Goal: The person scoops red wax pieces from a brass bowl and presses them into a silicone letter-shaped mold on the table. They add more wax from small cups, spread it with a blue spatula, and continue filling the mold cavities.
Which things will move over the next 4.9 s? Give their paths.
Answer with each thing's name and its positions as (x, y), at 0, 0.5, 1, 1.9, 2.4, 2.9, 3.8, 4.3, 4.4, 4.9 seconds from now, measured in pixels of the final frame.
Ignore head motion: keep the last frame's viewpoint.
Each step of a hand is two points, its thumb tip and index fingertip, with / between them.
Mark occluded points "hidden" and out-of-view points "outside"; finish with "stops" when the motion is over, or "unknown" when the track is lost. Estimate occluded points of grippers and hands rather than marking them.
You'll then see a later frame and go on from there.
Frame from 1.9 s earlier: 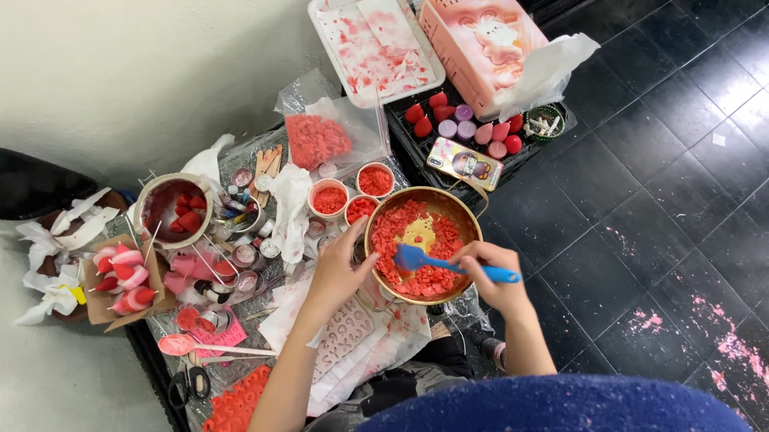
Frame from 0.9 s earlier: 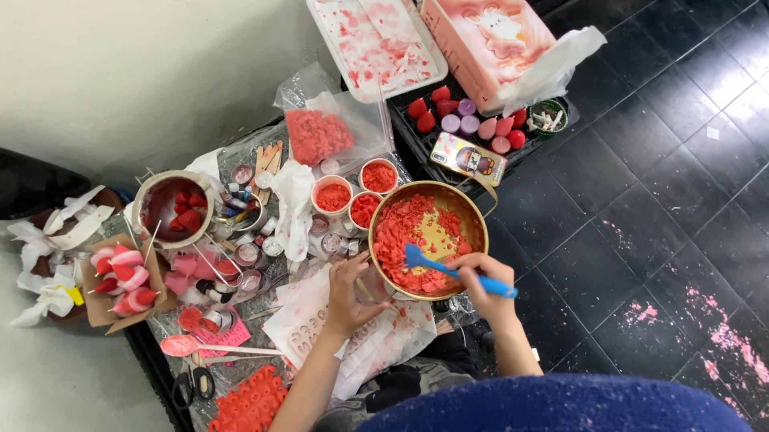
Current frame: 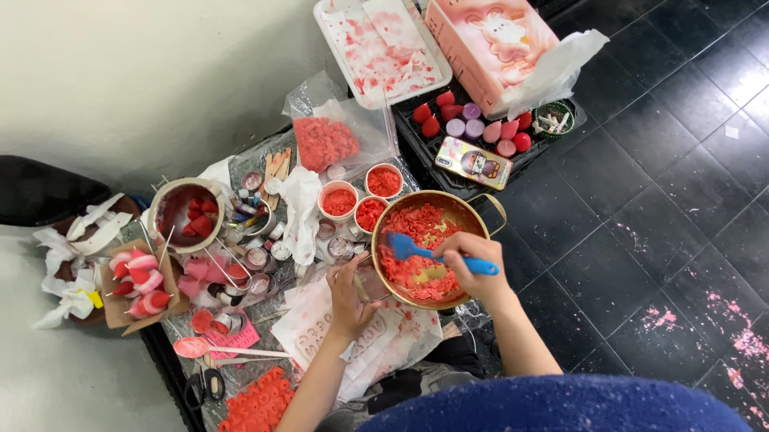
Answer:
blue spatula: (441, 257) (482, 256) (477, 247) (496, 244) (526, 250) (527, 266) (485, 254) (458, 278) (456, 258) (479, 269)
left hand: (383, 302)/(358, 258) (385, 301)/(357, 259) (389, 302)/(363, 266) (382, 301)/(360, 272) (391, 304)/(367, 278) stops
right hand: (445, 249)/(443, 255) (491, 232)/(485, 252) (486, 239)/(477, 244) (507, 227)/(494, 237) (547, 214)/(534, 241) (546, 240)/(534, 264) (486, 236)/(478, 245) (481, 253)/(470, 270) (453, 262)/(456, 266) (498, 244)/(493, 260)

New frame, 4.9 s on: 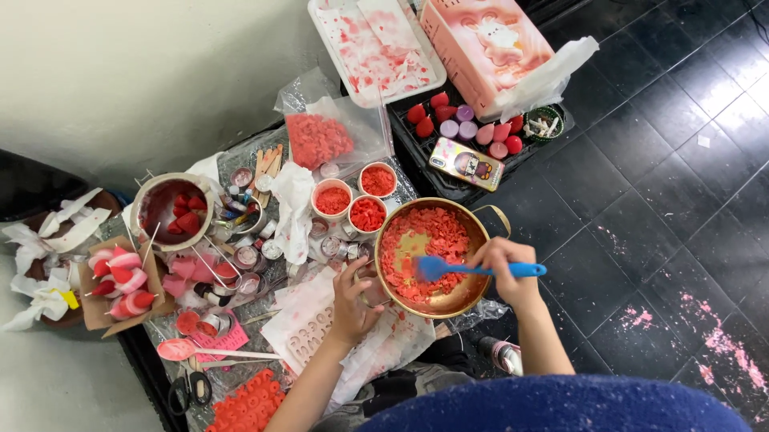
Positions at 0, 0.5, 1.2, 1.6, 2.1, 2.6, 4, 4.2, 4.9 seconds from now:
blue spatula: (479, 270) (507, 248) (500, 288) (510, 255) (488, 272) (485, 268) (467, 253) (496, 246) (485, 261)
right hand: (499, 245)/(494, 262) (511, 240)/(509, 234) (495, 278)/(499, 293) (517, 245)/(504, 248) (498, 268)/(487, 271) (493, 258)/(481, 266) (482, 237)/(471, 253) (497, 232)/(483, 254) (494, 242)/(485, 266)

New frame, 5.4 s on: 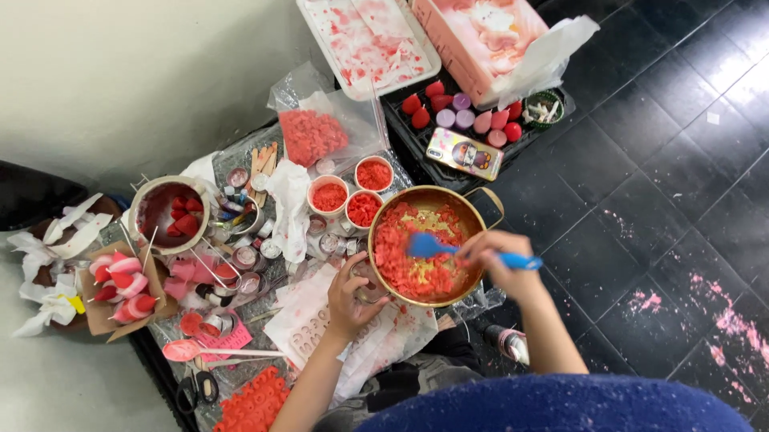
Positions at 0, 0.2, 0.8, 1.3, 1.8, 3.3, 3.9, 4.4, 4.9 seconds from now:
blue spatula: (472, 253) (519, 258) (463, 256) (495, 253) (452, 243) (477, 272) (466, 239) (476, 255) (481, 233)
right hand: (477, 253)/(472, 265) (539, 237)/(514, 258) (476, 249)/(463, 256) (525, 245)/(494, 256) (451, 239)/(451, 246) (486, 250)/(479, 276) (472, 226)/(464, 244) (484, 235)/(479, 257) (486, 223)/(477, 237)

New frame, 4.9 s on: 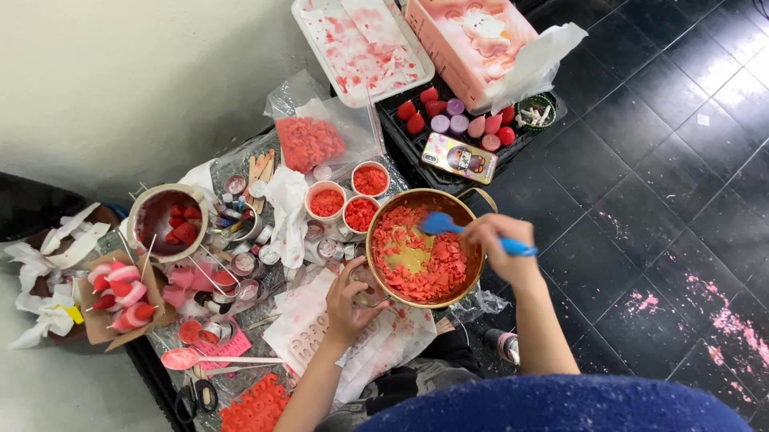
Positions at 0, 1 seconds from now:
blue spatula: (477, 236) (451, 237)
right hand: (482, 226)/(473, 241) (462, 233)/(453, 241)

